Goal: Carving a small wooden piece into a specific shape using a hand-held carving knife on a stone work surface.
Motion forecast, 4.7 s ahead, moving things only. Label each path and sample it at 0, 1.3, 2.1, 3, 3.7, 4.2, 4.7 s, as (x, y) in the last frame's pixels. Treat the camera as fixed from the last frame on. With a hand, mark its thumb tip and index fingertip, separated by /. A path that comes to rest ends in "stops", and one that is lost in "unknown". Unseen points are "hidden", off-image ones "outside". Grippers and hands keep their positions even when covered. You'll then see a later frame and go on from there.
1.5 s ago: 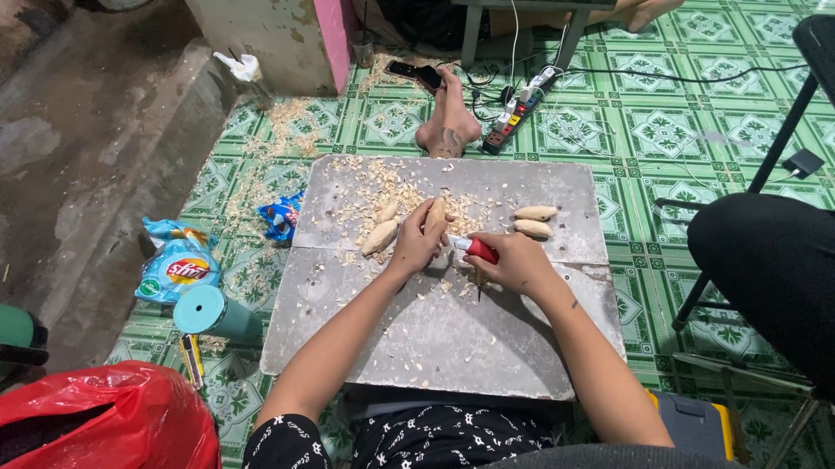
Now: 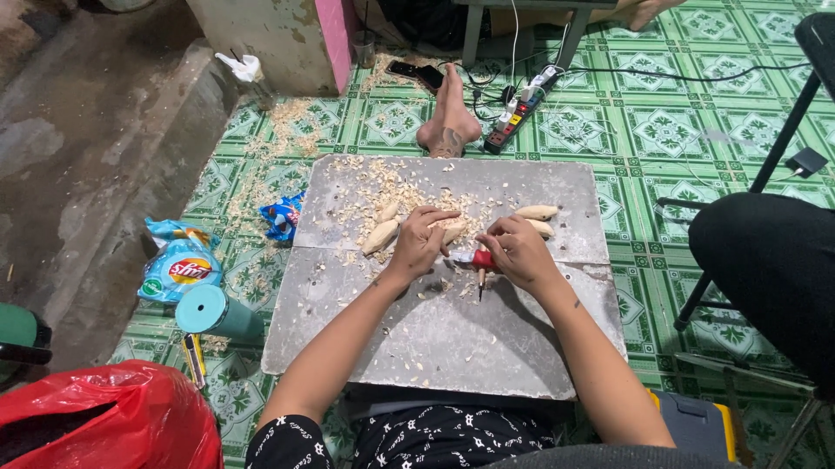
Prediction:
left hand: (440, 228)/(449, 257) (440, 227)/(459, 197) (433, 243)/(432, 262) (436, 227)/(455, 209) (431, 223)/(450, 218) (431, 225)/(451, 228) (429, 226)/(452, 210)
right hand: (481, 236)/(496, 256) (477, 270)/(463, 202) (515, 222)/(498, 253) (515, 225)/(513, 254) (499, 234)/(481, 232) (494, 230)/(479, 210) (505, 233)/(482, 230)

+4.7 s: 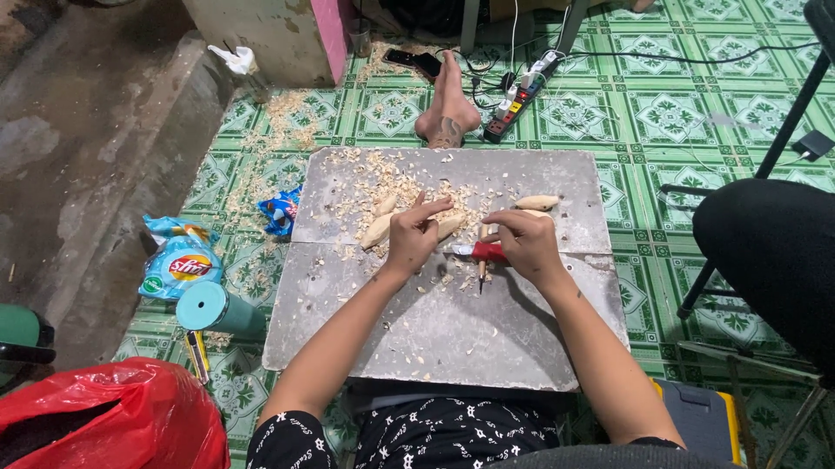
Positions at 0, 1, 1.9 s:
left hand: (431, 221)/(453, 204) (478, 252)/(472, 234) (489, 259)/(484, 246)
right hand: (508, 227)/(485, 224) (451, 264)/(442, 242) (445, 279)/(436, 246)

